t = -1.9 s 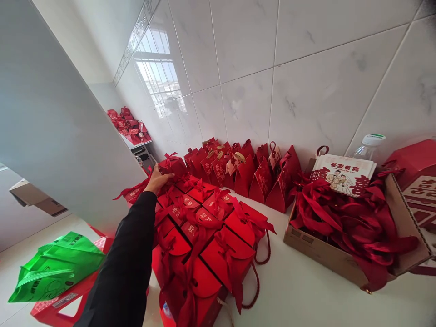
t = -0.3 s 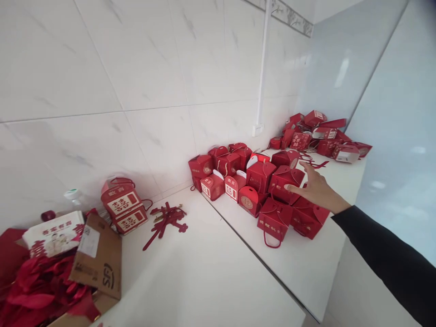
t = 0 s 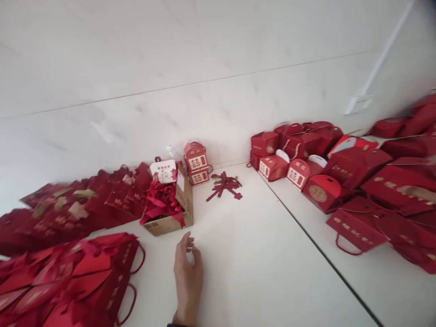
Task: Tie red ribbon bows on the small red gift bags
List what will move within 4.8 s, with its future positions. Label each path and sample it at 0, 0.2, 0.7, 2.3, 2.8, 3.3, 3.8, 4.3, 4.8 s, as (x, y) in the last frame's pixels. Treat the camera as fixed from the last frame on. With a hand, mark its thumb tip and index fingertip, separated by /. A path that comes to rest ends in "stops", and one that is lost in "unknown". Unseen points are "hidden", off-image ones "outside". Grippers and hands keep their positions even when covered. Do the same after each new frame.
dark red gift box with gold lettering: (369, 202) (349, 215) (281, 260) (238, 276) (238, 276) (281, 204) (291, 179) stops
red satin ribbon: hidden hidden hidden hidden (222, 243) (197, 236) (198, 232) (201, 233) (189, 233)
small red gift box with white-lined flaps: (196, 156) (196, 156) (196, 156) (196, 156) (196, 156) (196, 156) (196, 156) (204, 154) (216, 229)
left hand: (193, 246)/(190, 233) (192, 248)/(191, 235) (171, 243)/(172, 233) unknown

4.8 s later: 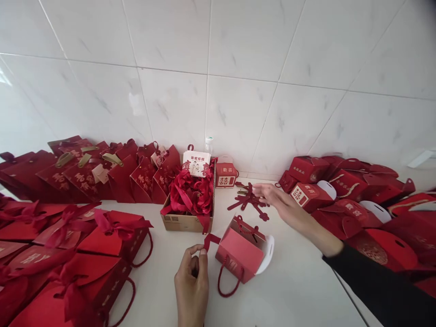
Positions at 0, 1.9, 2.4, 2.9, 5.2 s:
red satin ribbon: (209, 242) outside outside outside outside
small red gift box with white-lined flaps: (243, 250) (245, 252) (252, 259) (255, 297) outside
left hand: (207, 249)/(205, 251) (222, 269)/(222, 245) (227, 263)/(223, 242) (249, 288)/(247, 278) unknown

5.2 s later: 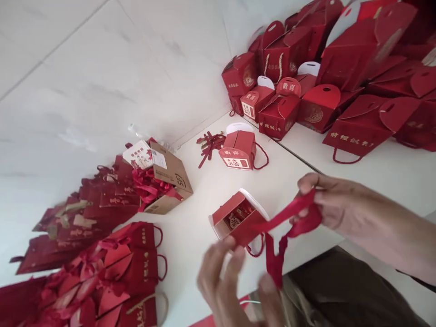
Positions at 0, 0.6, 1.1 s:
red satin ribbon: (290, 218) (300, 228) (297, 228)
right hand: (302, 191)/(300, 199) (286, 199)/(291, 206) (300, 213)/(287, 201)

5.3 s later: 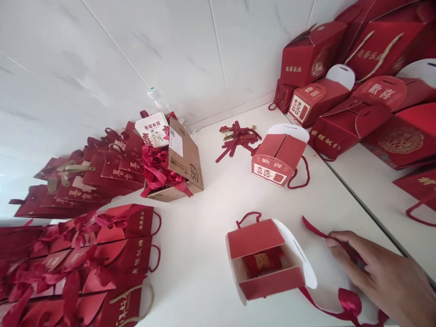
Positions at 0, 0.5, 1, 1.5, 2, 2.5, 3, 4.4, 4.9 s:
red satin ribbon: (346, 295) (350, 298) (356, 302) (354, 306) (343, 304) (338, 298) (335, 293) (338, 276) (350, 281)
small red gift box with white-lined flaps: (267, 261) (267, 261) (271, 258) (277, 255) (271, 258) (270, 255) stops

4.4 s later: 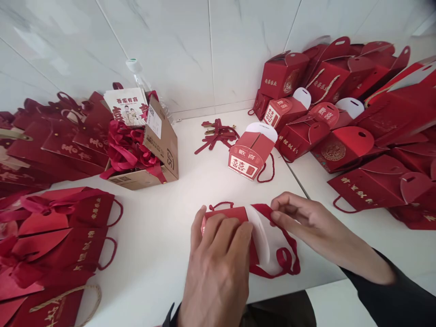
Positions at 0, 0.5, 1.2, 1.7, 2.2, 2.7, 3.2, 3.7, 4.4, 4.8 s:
red satin ribbon: (287, 247) (295, 249) (296, 261) (281, 243) (239, 255) (217, 243) (215, 240) (217, 234) (215, 231) (211, 234)
small red gift box with white-lined flaps: (235, 233) (235, 232) (234, 232) (234, 232) (231, 239) (225, 239) stops
left hand: (239, 235)/(254, 230) (242, 232)/(255, 227) (240, 231)/(254, 229) (251, 238)/(258, 241) (217, 257)/(225, 248) (214, 244)/(192, 219) (218, 245)/(201, 227) (189, 255)/(201, 233) (194, 247)/(200, 230) (193, 247)/(199, 231)
right hand: (268, 211)/(271, 219) (281, 221)/(284, 234) (279, 226)/(291, 241) (273, 226)/(276, 240) (242, 245)/(238, 253) (222, 234)/(222, 255) (217, 234)/(220, 256) (221, 230)/(222, 248) (219, 225)/(228, 248) (219, 226)/(224, 247)

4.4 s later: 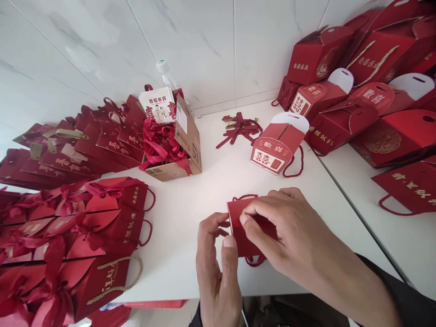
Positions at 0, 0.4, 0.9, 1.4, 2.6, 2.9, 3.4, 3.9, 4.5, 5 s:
red satin ribbon: (243, 219) (239, 222) (238, 223) (230, 220) (257, 224) (253, 216) (295, 221) (278, 216) (272, 224) (254, 214)
small red gift box with white-lined flaps: (251, 227) (250, 227) (250, 228) (254, 224) (260, 227) (255, 223) (258, 226) (259, 227) (262, 227) (264, 225)
left hand: (223, 231)/(227, 217) (221, 232)/(225, 218) (222, 232)/(224, 219) (198, 229)/(206, 232) (208, 224)/(223, 222) (245, 232)/(243, 227) (221, 213)/(235, 225) (227, 213)/(246, 227) (219, 214)/(237, 225) (254, 219)/(272, 221)
right hand: (246, 214)/(256, 236) (246, 214)/(251, 234) (243, 215)/(247, 234) (247, 230)/(236, 207) (302, 222)/(300, 238) (285, 226)/(270, 206) (278, 225)/(260, 201) (279, 210)/(260, 208) (289, 220)/(291, 232) (275, 209)/(306, 241)

